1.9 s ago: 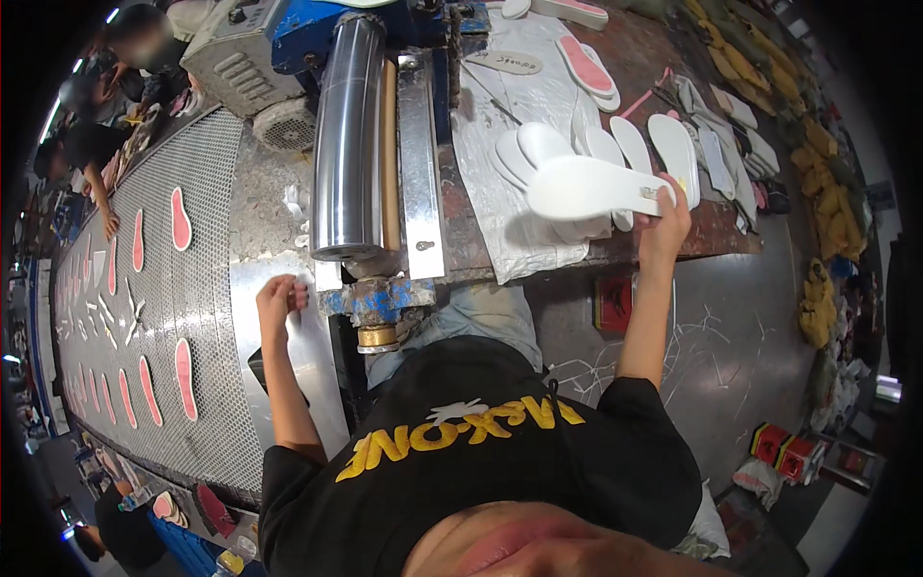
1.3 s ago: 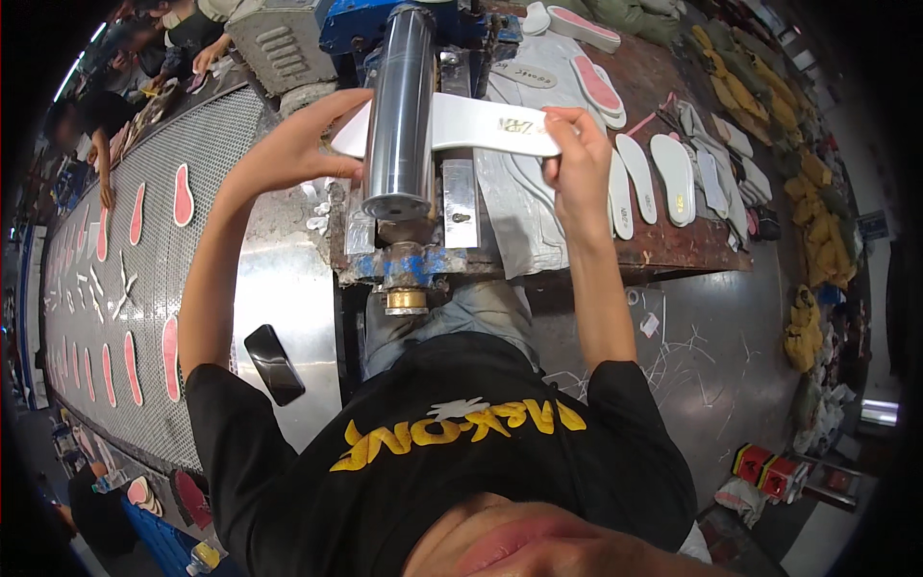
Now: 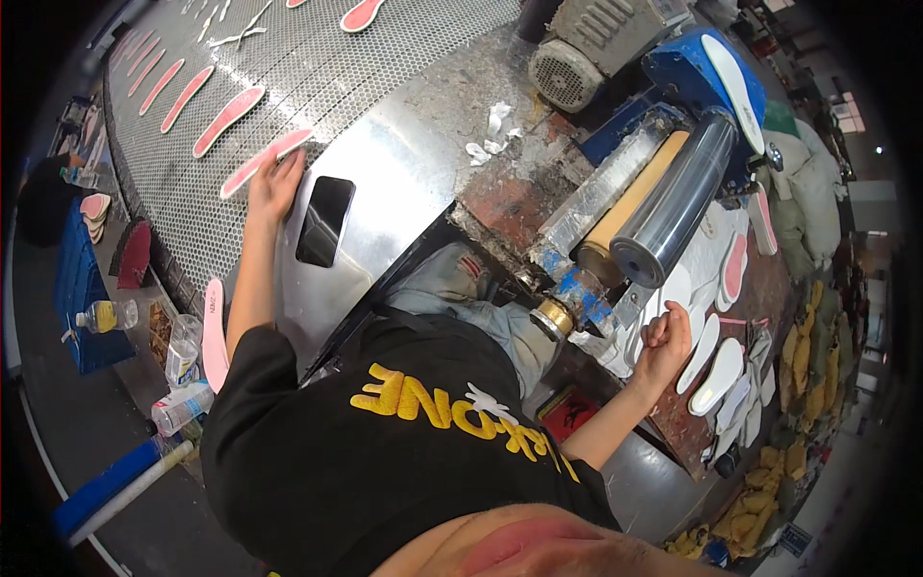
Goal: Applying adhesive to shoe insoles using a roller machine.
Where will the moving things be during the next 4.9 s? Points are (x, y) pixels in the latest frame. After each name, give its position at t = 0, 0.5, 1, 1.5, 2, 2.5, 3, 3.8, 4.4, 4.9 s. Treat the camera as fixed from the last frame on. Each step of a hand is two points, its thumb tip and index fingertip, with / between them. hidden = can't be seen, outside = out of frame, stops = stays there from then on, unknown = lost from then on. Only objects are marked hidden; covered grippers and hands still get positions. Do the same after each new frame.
white insole with pink underside: (267, 160) (252, 172) (252, 172) (252, 172) (252, 172) (252, 172) (252, 172) (246, 142) (231, 148) (237, 137)
white insole with pink underside: (734, 91) (744, 91) (763, 91) (692, 240) (614, 141) (384, 34) (368, 59) (403, 20) stops
white insole with pink underside: (674, 296) (674, 296) (674, 296) (674, 296) (674, 296) hidden hidden hidden (668, 311) (692, 328)
left hand: (275, 154)/(288, 149) (311, 168)/(314, 156) (421, 199)/(421, 187) (560, 162)/(591, 129) (514, 114)/(601, 93) (328, 53)/(369, 65) (323, 74)/(336, 79) (246, 135)/(244, 123) (236, 118)/(230, 109) (429, 83)/(434, 77)
right hand: (680, 309)/(671, 303) (759, 126)/(780, 134) (795, 142)/(798, 139) (748, 276)/(743, 267) (688, 240)/(677, 229) (694, 267)/(686, 258) (666, 302)/(661, 297) (666, 315)/(659, 313) (652, 346)/(668, 355) (706, 382)/(706, 375)

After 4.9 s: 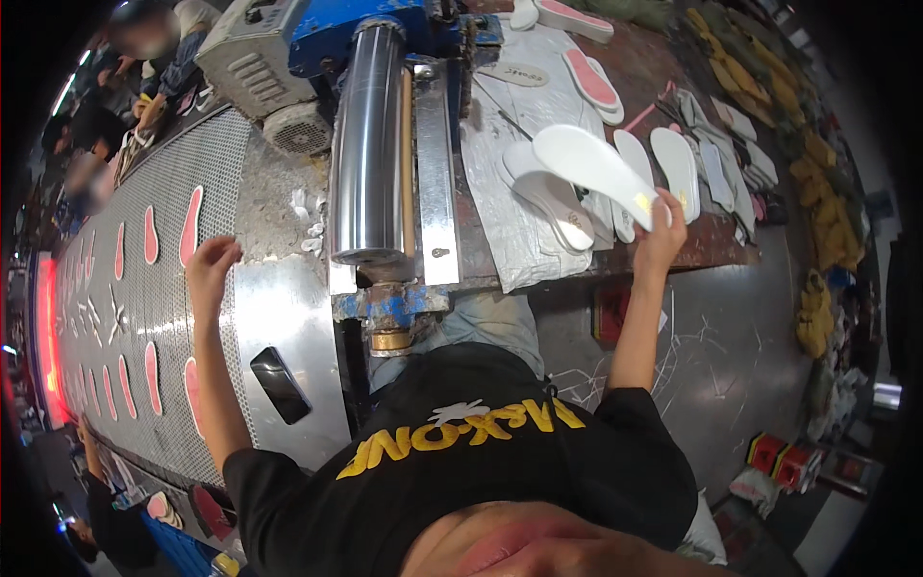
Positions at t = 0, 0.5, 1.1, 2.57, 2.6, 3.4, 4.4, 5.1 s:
white insole with pink underside: (594, 170) (422, 148) (239, 206) (231, 386) (229, 386) (229, 399) (222, 406) (222, 406)
stack of pink and white insoles: (593, 82) (593, 82) (593, 82) (593, 82) (593, 82) (587, 72) (603, 171) (542, 321)
left hand: (234, 249)/(234, 240) (326, 219)/(331, 134) (257, 241)/(269, 192) (213, 380)/(214, 384) (214, 381)/(215, 386) (250, 399)/(248, 398) (373, 354)/(387, 361) (490, 365)/(515, 349)
right hand: (655, 196)/(651, 190) (519, 119)/(502, 120) (520, 168)/(500, 183) (531, 188)/(517, 201) (532, 189)/(517, 201) (592, 100)/(602, 95) (670, 169)/(666, 149) (597, 252)/(570, 242)

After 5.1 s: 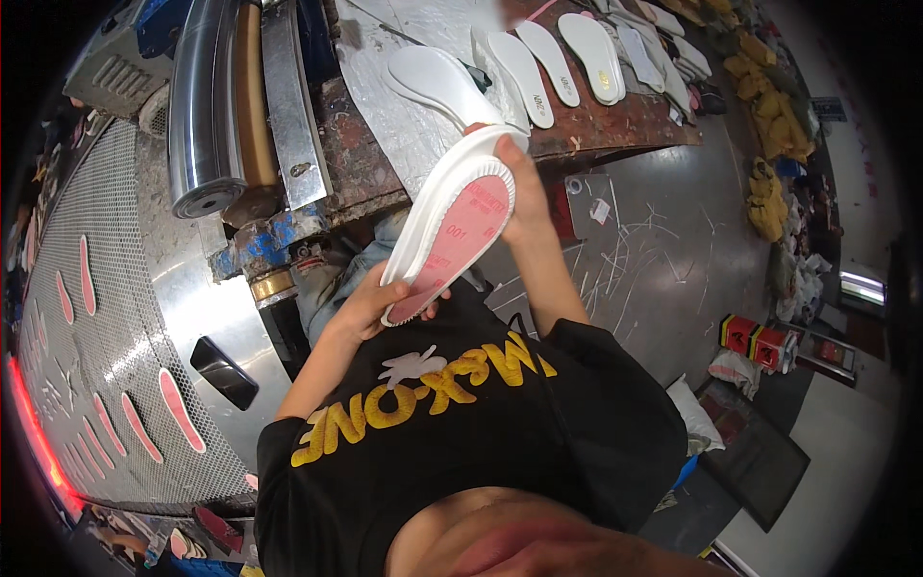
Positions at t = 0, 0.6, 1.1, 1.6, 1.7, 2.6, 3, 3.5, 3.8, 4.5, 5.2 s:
stack of pink and white insoles: (453, 224) (505, 227) (466, 212) (452, 201) (454, 193) (427, 201) (414, 206) (424, 166) (462, 155) hidden outside
left hand: (408, 287)/(438, 264) (423, 271)/(445, 267) (420, 230)/(421, 231) (400, 220)/(390, 214) (422, 235)/(401, 202) (433, 265)/(402, 209) (425, 263)/(408, 220) (437, 244)/(396, 181) (444, 247)/(416, 165) (391, 280)/(383, 250) (337, 353)/(342, 324)
right hand: (504, 136)/(472, 133) (552, 126)/(521, 133) (510, 130)/(451, 146) (481, 144)/(437, 169) (481, 141)/(442, 162) (443, 146)/(440, 123) (451, 146)/(434, 132) (414, 214)/(406, 188) (429, 201)/(418, 175) unknown

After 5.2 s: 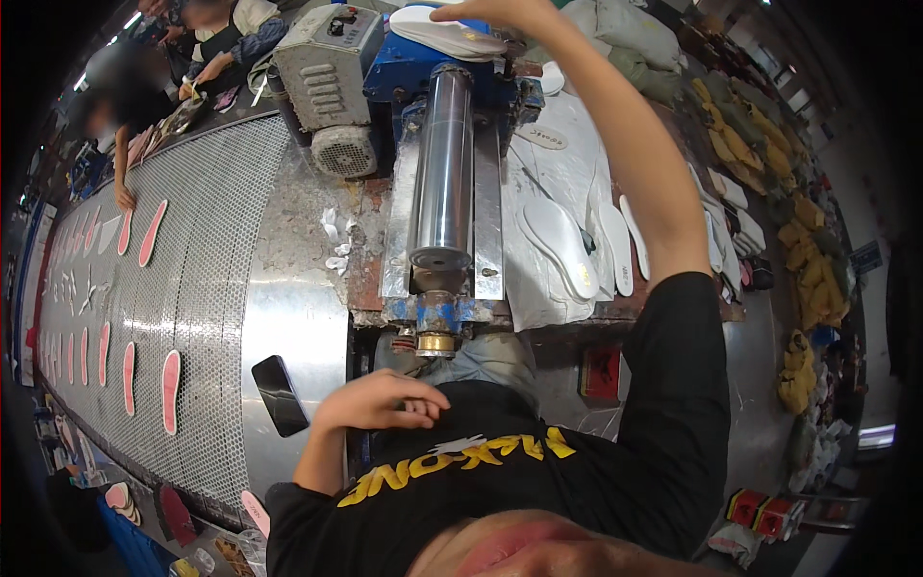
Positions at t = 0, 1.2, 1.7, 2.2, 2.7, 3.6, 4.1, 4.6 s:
white insole with pink underside: hidden (329, 175) (258, 311) (179, 243) stops
white insole with pink underside: hidden hidden (448, 29) (448, 29) (438, 29) (516, 185) (365, 196) (219, 257)
left hand: (424, 421)/(438, 400) (274, 248)/(295, 185) (230, 325)/(259, 310) (153, 299)/(177, 289) (302, 293)/(298, 286) (382, 258)/(383, 192) (316, 230)/(336, 161) (199, 288)/(224, 276)
right hand: (445, 18)/outside (548, 217)/(547, 206) (546, 240)/(541, 232) (582, 232)/(575, 222) (474, 51)/(508, 52) (595, 160)/(579, 158) (515, 183)/(504, 181) (547, 201)/(539, 199)

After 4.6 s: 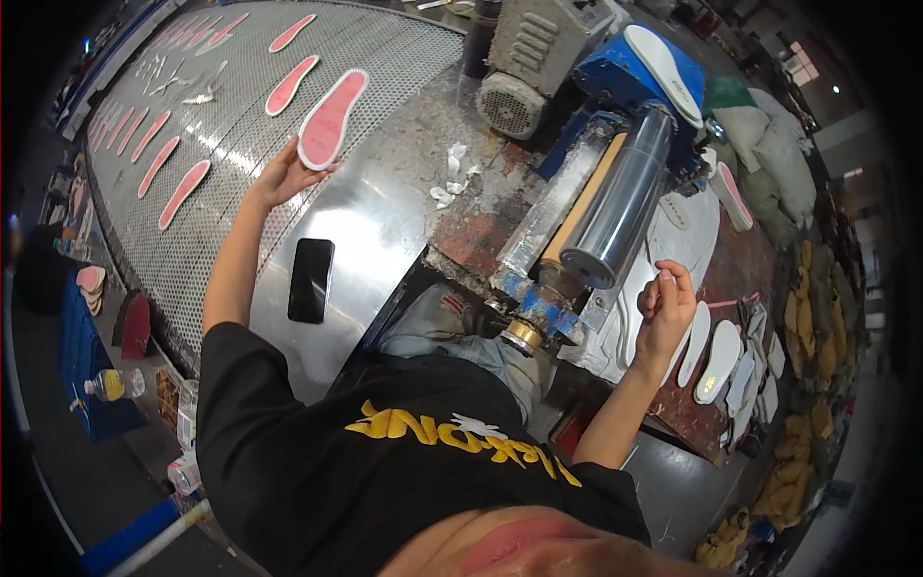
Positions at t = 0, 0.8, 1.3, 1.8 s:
white insole with pink underside: (332, 120) (352, 106) (370, 103) (370, 103)
white insole with pink underside: hidden (638, 306) (667, 328) (650, 236)
left hand: (295, 136)/(326, 140) (333, 114)/(320, 127) (404, 158)/(386, 182) (542, 187)/(578, 146)
right hand: (665, 271)/(659, 265) (637, 352)/(654, 352) (692, 361)/(697, 353) (706, 270)/(697, 257)

